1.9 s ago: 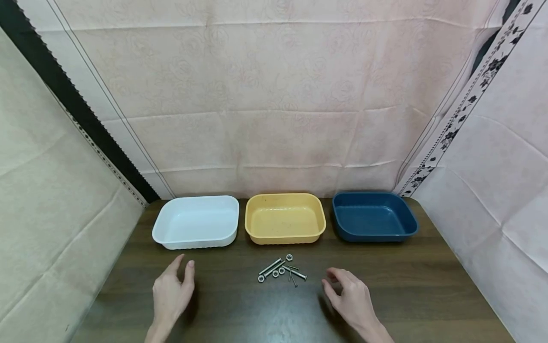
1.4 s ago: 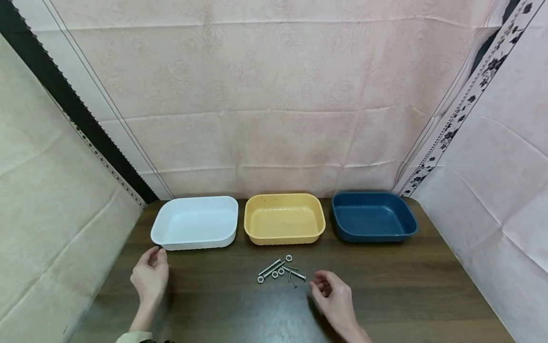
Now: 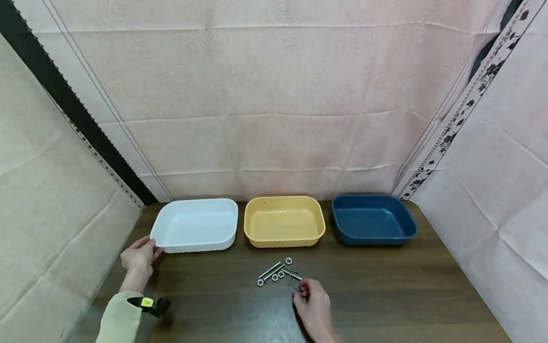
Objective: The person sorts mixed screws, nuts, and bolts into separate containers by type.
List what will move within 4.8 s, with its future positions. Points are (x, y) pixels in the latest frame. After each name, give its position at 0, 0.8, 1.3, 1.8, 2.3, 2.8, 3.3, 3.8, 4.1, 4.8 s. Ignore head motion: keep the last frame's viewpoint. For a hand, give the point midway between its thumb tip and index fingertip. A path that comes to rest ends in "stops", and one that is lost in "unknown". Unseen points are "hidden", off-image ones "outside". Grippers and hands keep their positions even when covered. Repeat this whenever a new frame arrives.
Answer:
small thin screw: (293, 286) (293, 285) (293, 286) (294, 287) (293, 276) (279, 263) (257, 247) (236, 236) (225, 231) (213, 227)
right hand: (295, 288) (292, 288) (294, 289) (298, 292) (295, 277) (283, 265) (261, 249) (239, 239) (228, 233) (217, 229)

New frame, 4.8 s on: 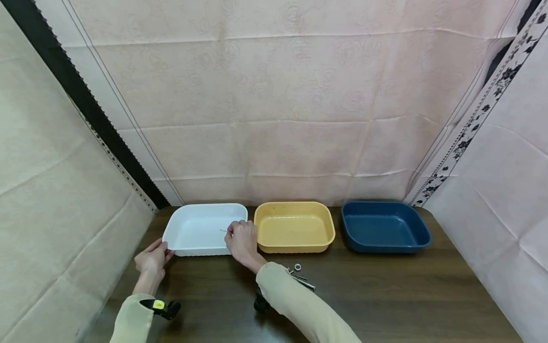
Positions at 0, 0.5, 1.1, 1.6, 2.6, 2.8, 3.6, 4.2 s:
right hand: (227, 233) (224, 233) (225, 231) (240, 234) (281, 254) (290, 256) (306, 270) (303, 273)

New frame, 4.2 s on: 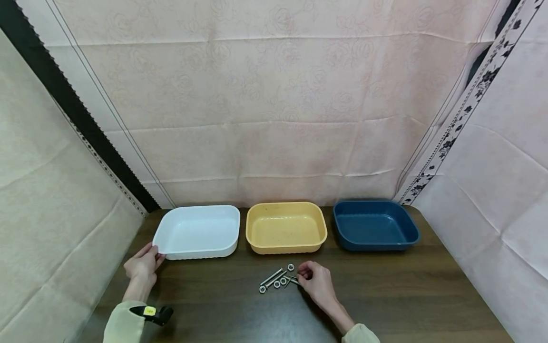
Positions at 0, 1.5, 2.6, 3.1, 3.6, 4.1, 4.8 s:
small thin screw: (295, 277) (295, 277) (290, 269) (281, 261) (266, 252) (249, 246) (230, 238)
right hand: (297, 273) (294, 278) (291, 271) (283, 263) (266, 252) (252, 246) (231, 240)

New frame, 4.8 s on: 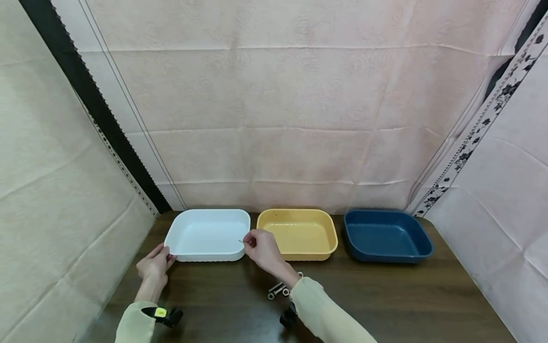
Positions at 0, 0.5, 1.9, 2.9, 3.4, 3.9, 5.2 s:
small thin screw: (241, 241) (232, 238) (226, 237) (226, 251) hidden hidden hidden
right hand: (243, 243) (234, 240) (227, 238) (227, 237) (241, 242) (267, 252) (294, 286)

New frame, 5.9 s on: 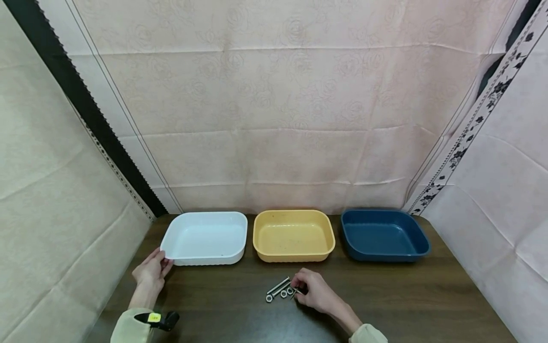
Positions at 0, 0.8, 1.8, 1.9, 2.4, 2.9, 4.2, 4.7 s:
small thin screw: (295, 294) (295, 292) (293, 289) (292, 287) (287, 281) (276, 274) (238, 248) (229, 244)
right hand: (292, 293) (293, 293) (293, 290) (292, 289) (289, 282) (278, 274) (240, 249) (231, 245)

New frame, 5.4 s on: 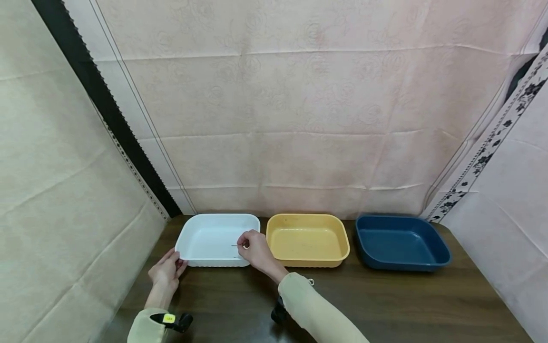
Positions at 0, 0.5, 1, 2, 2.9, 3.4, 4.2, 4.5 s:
small thin screw: (235, 245) (231, 246) (237, 246) (252, 244) (252, 244) (252, 244) (252, 244) hidden
left hand: (174, 250) (175, 251) (174, 250) (173, 251) (171, 255) (214, 255) (255, 255) (261, 253)
right hand: (237, 246) (234, 248) (234, 246) (291, 250) (318, 262) (326, 269) (328, 281) (327, 285)

